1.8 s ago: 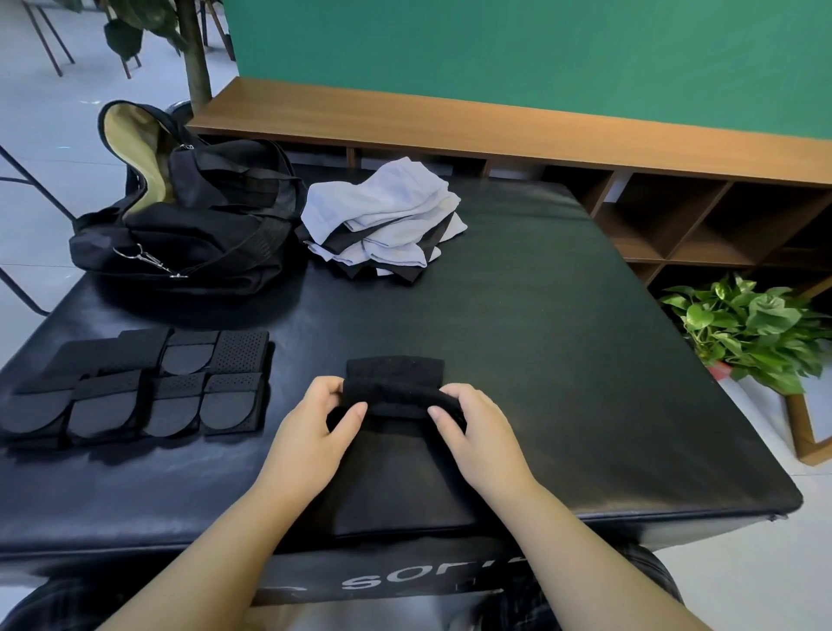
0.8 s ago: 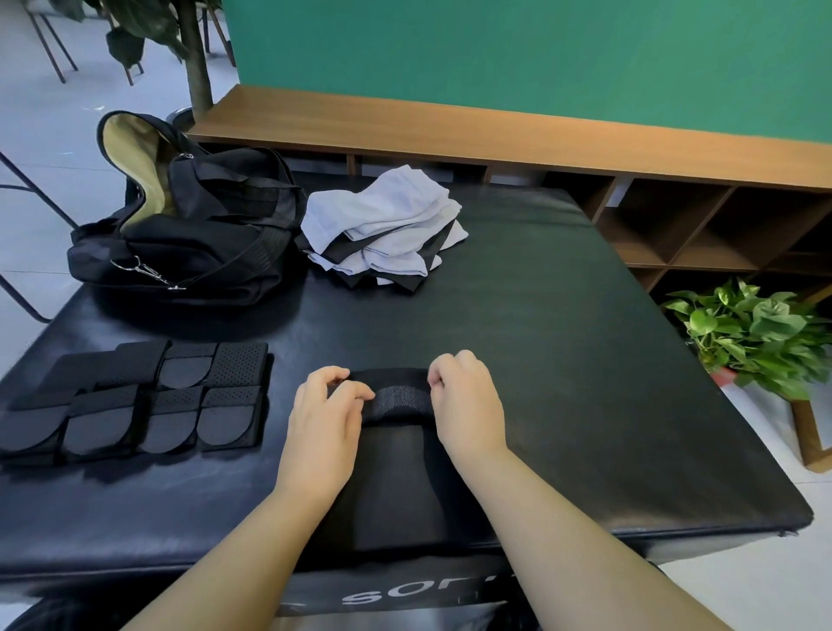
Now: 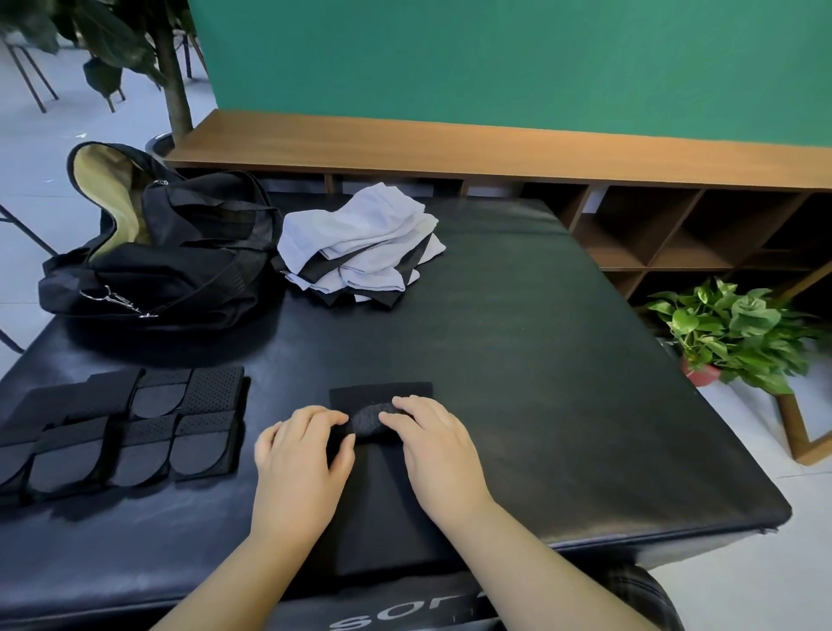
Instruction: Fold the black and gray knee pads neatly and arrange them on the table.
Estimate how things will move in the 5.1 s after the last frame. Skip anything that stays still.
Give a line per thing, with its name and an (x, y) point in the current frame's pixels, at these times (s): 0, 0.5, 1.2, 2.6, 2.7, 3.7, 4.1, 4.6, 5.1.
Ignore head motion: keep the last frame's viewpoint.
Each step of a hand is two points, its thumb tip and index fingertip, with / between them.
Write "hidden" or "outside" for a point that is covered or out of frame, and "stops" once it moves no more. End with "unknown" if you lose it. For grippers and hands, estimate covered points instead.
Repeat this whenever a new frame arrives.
black knee pad: (378, 407) (453, 378) (522, 320) (529, 313) stops
gray knee pad: (348, 224) (348, 224) (348, 224) (348, 224) (346, 221) (349, 339) (361, 386) (371, 403) (366, 413)
left hand: (346, 444)/(342, 425) (412, 433)/(427, 400) (419, 401)/(424, 380) (323, 290)/(311, 257) (318, 285)/(307, 258) (358, 419)/(379, 401) (398, 464)/(408, 440) (373, 470)/(367, 436) (354, 511)/(353, 424)
right hand: (408, 458)/(384, 421) (445, 445)/(437, 402) (506, 347)/(510, 322) (433, 365)/(428, 334) (434, 364)/(428, 334) (420, 404)/(407, 367) (420, 441)/(401, 430) (416, 441)/(402, 431) (405, 453)/(394, 403)

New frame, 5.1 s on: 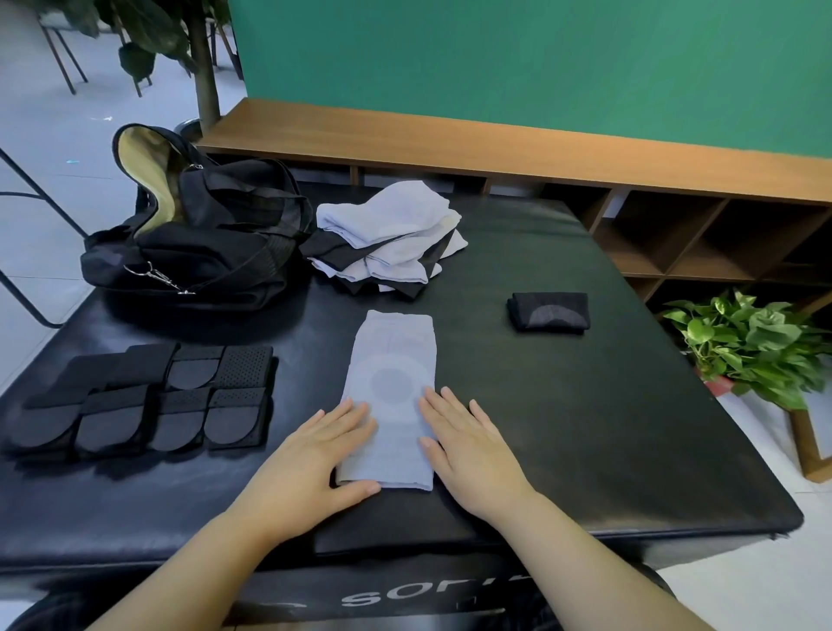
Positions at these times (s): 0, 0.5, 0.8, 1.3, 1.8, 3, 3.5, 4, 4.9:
gray knee pad: (391, 397) (391, 394) (389, 387) (391, 372) (393, 371) (418, 396) (392, 396) (406, 389) (407, 387)
left hand: (380, 487)/(377, 407) (371, 466)/(377, 427) (374, 476)/(363, 406) (354, 408)/(337, 379) (347, 414)/(356, 404) (373, 442)/(382, 439) (347, 428)/(353, 407) (395, 452)/(382, 405) (378, 437)/(370, 389)
right hand: (428, 436)/(416, 390) (424, 463)/(414, 449) (424, 438)/(426, 448) (427, 399)/(436, 419) (433, 399)/(430, 386) (464, 409)/(460, 393) (451, 421)/(436, 423) (459, 423)/(439, 421) (449, 422)/(438, 412)

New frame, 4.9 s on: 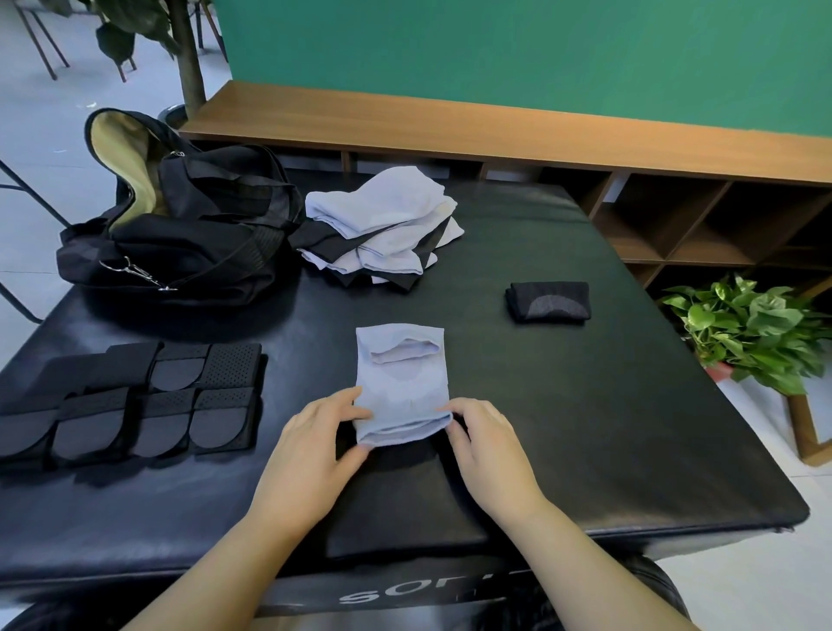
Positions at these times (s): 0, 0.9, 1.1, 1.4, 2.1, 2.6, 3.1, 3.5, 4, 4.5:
gray knee pad: (402, 384) (399, 390) (399, 388) (403, 392) (407, 407) (409, 396) (408, 387) (404, 390) (448, 388) (530, 368)
left hand: (372, 437)/(363, 387) (363, 431)/(369, 411) (370, 439)/(368, 411) (359, 443)/(368, 419) (381, 449)/(379, 423) (378, 402)/(358, 373) (374, 367)/(343, 352) (362, 385)/(369, 384) (403, 404)/(411, 382) (413, 413)/(422, 396)
right hand: (446, 420)/(435, 409) (446, 421)/(427, 410) (439, 434)/(424, 399) (444, 430)/(431, 419) (433, 439)/(431, 418) (436, 402)/(446, 394) (445, 373)/(456, 363) (447, 388)/(441, 377) (435, 433)/(435, 408) (518, 383)/(520, 373)

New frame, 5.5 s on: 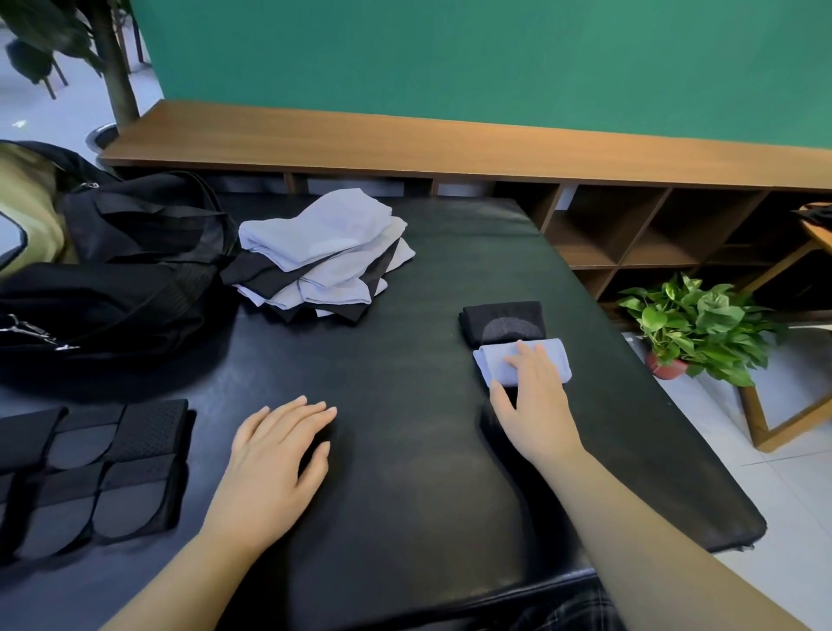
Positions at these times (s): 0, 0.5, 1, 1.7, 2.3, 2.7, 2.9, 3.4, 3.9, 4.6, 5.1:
gray knee pad: (318, 228) (318, 228) (318, 228) (317, 223) (324, 314) (345, 373) (351, 382) (356, 410) (347, 444) (350, 448) (345, 453)
left hand: (323, 444)/(332, 416) (306, 395)/(309, 371) (310, 307)/(302, 266) (314, 285)/(299, 245) (321, 391)/(332, 363) (347, 443)/(371, 400) (319, 448)/(288, 388) (319, 487)/(330, 477) (342, 527)/(339, 464) (342, 561)/(344, 480) (323, 550)/(329, 533)
right hand: (496, 383)/(506, 359) (421, 410)/(412, 388) (418, 410)/(403, 379) (417, 409)/(403, 382) (425, 407)/(411, 384) (403, 452)/(384, 409) (393, 475)/(374, 425) (401, 477)/(395, 471) (378, 499)/(370, 464) (406, 462)/(403, 417) (418, 535)/(387, 502)

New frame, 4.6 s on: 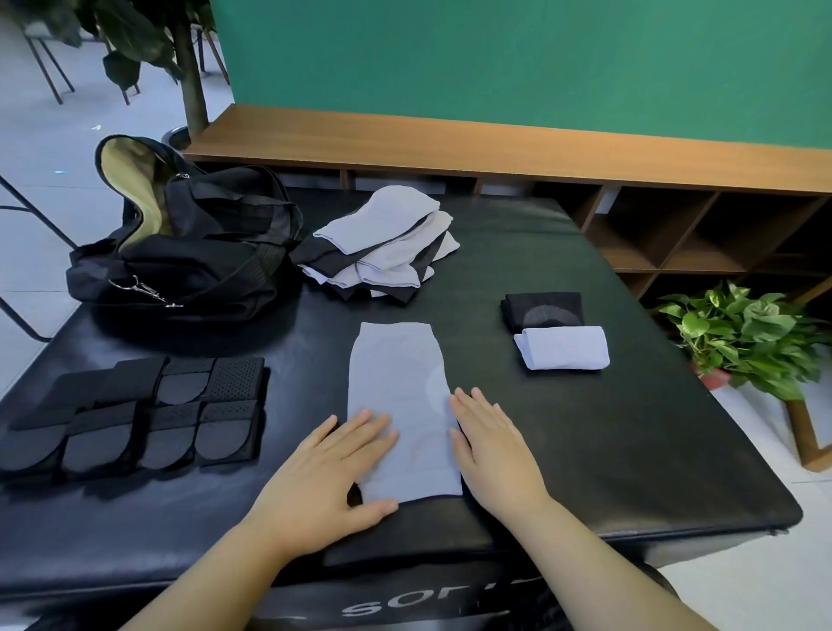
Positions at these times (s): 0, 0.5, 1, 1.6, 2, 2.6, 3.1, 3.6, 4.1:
gray knee pad: (402, 409) (399, 410) (398, 399) (398, 387) (399, 387) (409, 388) (406, 397) (396, 390) (407, 401)
left hand: (396, 498)/(396, 434) (381, 487)/(384, 476) (380, 495)/(378, 428) (355, 425)/(348, 403) (364, 441)/(367, 428) (367, 440)/(368, 425) (388, 477)/(393, 449) (349, 442)/(355, 419) (390, 481)/(386, 427)
right hand: (452, 421)/(448, 387) (463, 484)/(434, 456) (445, 447)/(435, 447) (443, 419)/(442, 410) (449, 428)/(436, 415) (441, 439)/(428, 435) (454, 421)/(444, 396) (452, 443)/(442, 434) (469, 429)/(462, 397)

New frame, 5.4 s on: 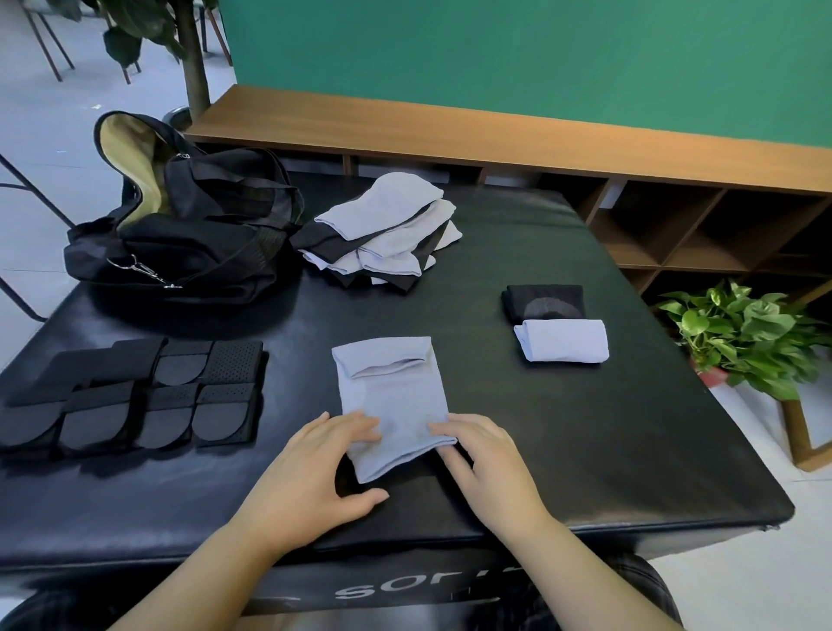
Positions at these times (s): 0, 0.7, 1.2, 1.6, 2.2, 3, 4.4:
gray knee pad: (391, 401) (387, 389) (388, 387) (387, 384) (397, 389) (406, 394) (478, 398)
left hand: (386, 496)/(385, 427) (347, 415)/(338, 401) (352, 426)/(360, 418) (359, 432)/(357, 416) (350, 428)/(352, 417) (360, 385)/(334, 354) (406, 441)/(421, 412)
right hand: (439, 443)/(428, 428) (435, 395)/(445, 411) (441, 393)/(445, 403) (426, 427)/(420, 401) (438, 415)/(434, 414) (453, 381)/(455, 393) (449, 422)/(450, 404)

